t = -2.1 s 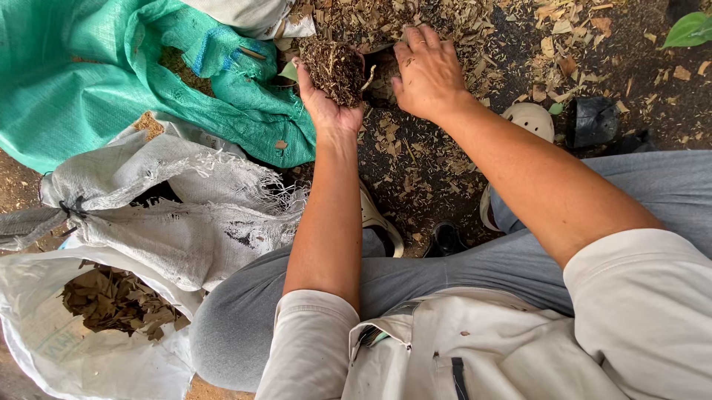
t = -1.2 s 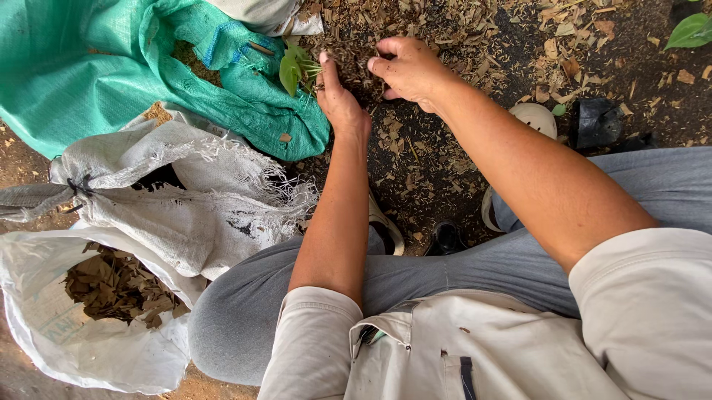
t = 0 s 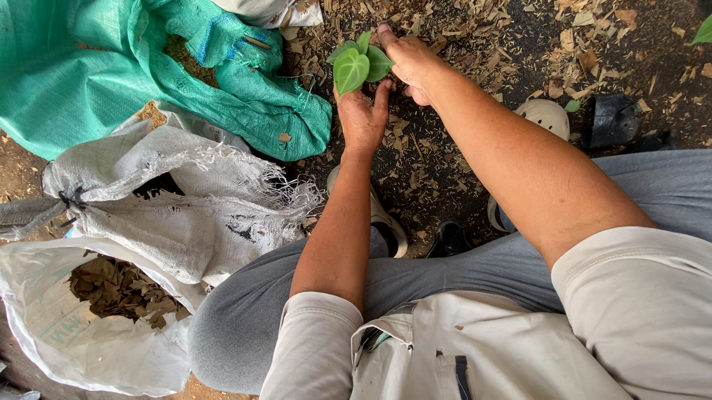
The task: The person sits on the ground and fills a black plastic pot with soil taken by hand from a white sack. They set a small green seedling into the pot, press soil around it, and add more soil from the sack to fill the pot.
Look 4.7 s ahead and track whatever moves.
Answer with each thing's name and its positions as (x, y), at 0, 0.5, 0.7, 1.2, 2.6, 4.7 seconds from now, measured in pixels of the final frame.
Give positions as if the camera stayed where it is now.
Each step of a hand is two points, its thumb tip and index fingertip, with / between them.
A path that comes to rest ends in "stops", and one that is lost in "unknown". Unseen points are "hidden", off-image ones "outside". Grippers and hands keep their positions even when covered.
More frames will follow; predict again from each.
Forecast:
green seedling with root ball: (357, 64) (366, 69) (365, 73) (393, 94) (402, 92) (374, 90)
left hand: (393, 73)/(366, 54) (398, 76)/(368, 58) (396, 84)/(369, 67) (395, 120)/(389, 98) (411, 105)/(402, 106) (349, 83)/(336, 69)
right hand: (381, 25)/(384, 48) (387, 50)/(390, 48) (389, 53)/(391, 52) (442, 84)/(432, 76) (428, 122)/(437, 89) unknown

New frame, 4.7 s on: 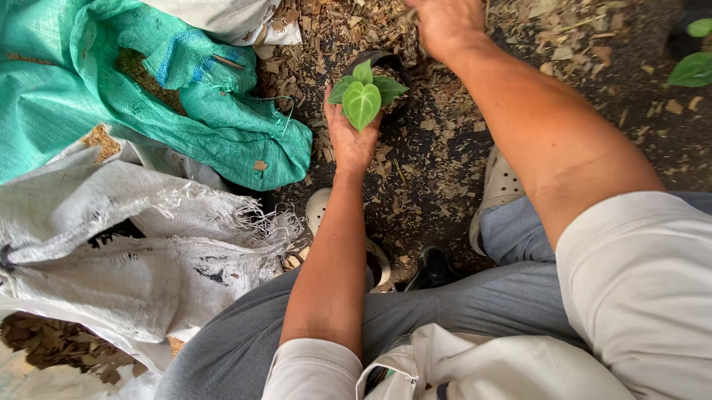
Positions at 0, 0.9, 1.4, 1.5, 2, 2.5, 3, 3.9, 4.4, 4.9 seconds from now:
green seedling with root ball: (364, 97) (362, 146) (355, 141) (355, 143) (364, 145) (375, 149) (379, 148) (385, 140) (377, 121) (370, 130)
handful of leafy soil: hidden (426, 158) (413, 142) (411, 141) hidden hidden hidden hidden hidden hidden
left hand: (340, 89)/(326, 75) (384, 163)/(368, 147) (378, 151)/(359, 141) (378, 153)/(360, 142) (383, 159)/(365, 144) (387, 168)/(370, 148) (391, 167)/(374, 149) (407, 172)/(374, 137) (399, 147)/(374, 116) (351, 131)/(319, 106)

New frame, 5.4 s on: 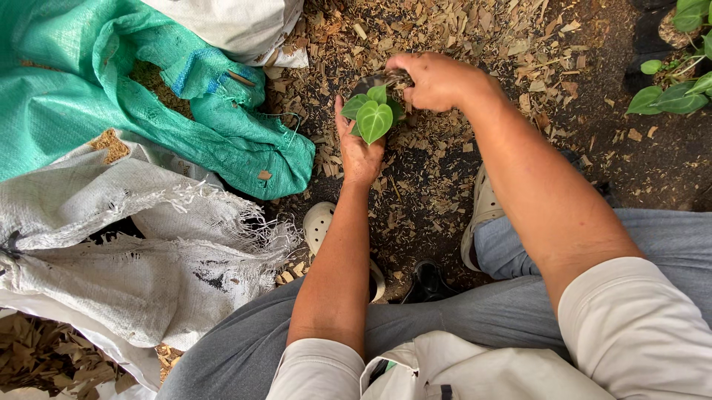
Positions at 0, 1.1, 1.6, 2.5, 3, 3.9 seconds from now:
left hand: (364, 113)/(335, 93) (387, 122)/(364, 93) (379, 125)/(368, 101) (382, 125)/(375, 103) (381, 132)/(376, 112) (382, 129)/(372, 119)
right hand: (404, 96)/(394, 68) (399, 95)/(389, 78) (412, 96)/(390, 77) (435, 128)/(408, 116) (431, 146)/(406, 132) (415, 121)/(409, 119)

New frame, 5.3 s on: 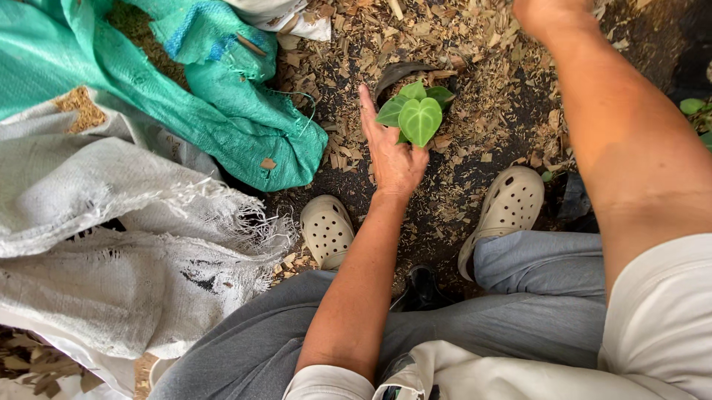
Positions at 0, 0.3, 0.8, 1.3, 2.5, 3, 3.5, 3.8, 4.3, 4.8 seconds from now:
green seedling with root ball: (416, 112) (422, 129) (429, 141) (416, 157) (426, 192) (429, 183) (428, 179) (439, 174) (440, 181) (439, 193)
left hand: (419, 134)/(411, 102) (414, 157)/(407, 116) (415, 171)/(411, 132) (409, 194)/(402, 150) (428, 223)/(423, 198) (435, 214)/(422, 202) (429, 217)/(425, 196) (436, 212)/(435, 192) (439, 220)/(431, 200) (437, 233)/(428, 210)

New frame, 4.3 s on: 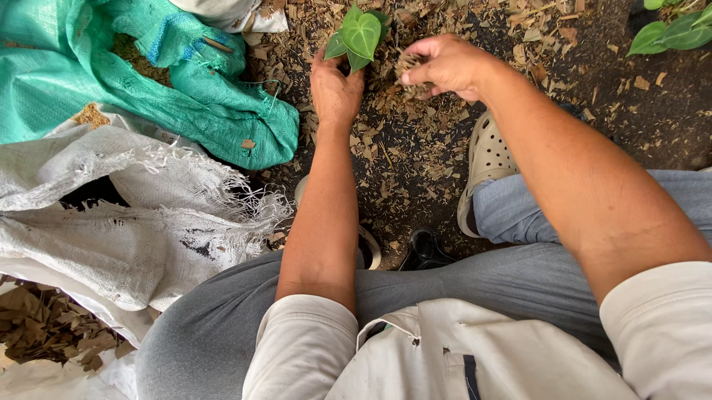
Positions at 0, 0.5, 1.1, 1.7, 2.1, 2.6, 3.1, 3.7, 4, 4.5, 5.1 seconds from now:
green seedling with root ball: (358, 37) (356, 39) (360, 53) (359, 61) (362, 57) (367, 60) (363, 62) (361, 77) stops
black plastic pot: (369, 44) (369, 44) (369, 44) (369, 44) (369, 44) (369, 44) (369, 44) (370, 68) (375, 71) (370, 75) (363, 81)
left hand: (362, 66)/(354, 52) (358, 70)/(349, 55) (370, 84)/(358, 70) (380, 91)/(357, 70) (377, 80)/(368, 69) (380, 73)/(376, 52) (373, 82)/(351, 54) (410, 114)/(397, 95) (433, 97)/(422, 78) (425, 104)/(421, 93) (393, 120)/(391, 106)
right hand: (403, 80)/(397, 65) (395, 85)/(384, 72) (406, 85)/(399, 80) (426, 85)/(411, 55) (421, 84)/(406, 68) (407, 104)/(403, 99) (401, 73)/(413, 51) (436, 62)/(425, 55) (460, 48)/(447, 44) (459, 66)/(447, 60) (433, 100)/(410, 79)

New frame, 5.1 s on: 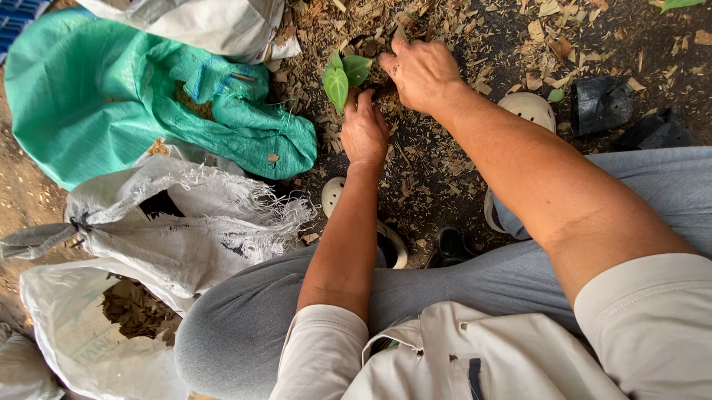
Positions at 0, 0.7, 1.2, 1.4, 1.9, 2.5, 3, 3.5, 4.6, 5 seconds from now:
left hand: (372, 102)/(369, 88) (361, 102)/(361, 91) (364, 96)/(364, 93) (362, 105)/(358, 97) (367, 111)/(361, 100) (369, 111)/(367, 103) (372, 109)/(374, 107) (391, 100)/(385, 88) (394, 98)/(386, 92) (399, 86)/(397, 82)
right hand: (415, 77)/(391, 59) (396, 90)/(387, 83) (403, 79)/(394, 71) (395, 86)/(388, 81) (394, 89)/(388, 81) (408, 90)/(386, 81) (401, 86)/(390, 84) (401, 79)/(397, 78) (427, 26)/(432, 31) (399, 76)/(405, 83)

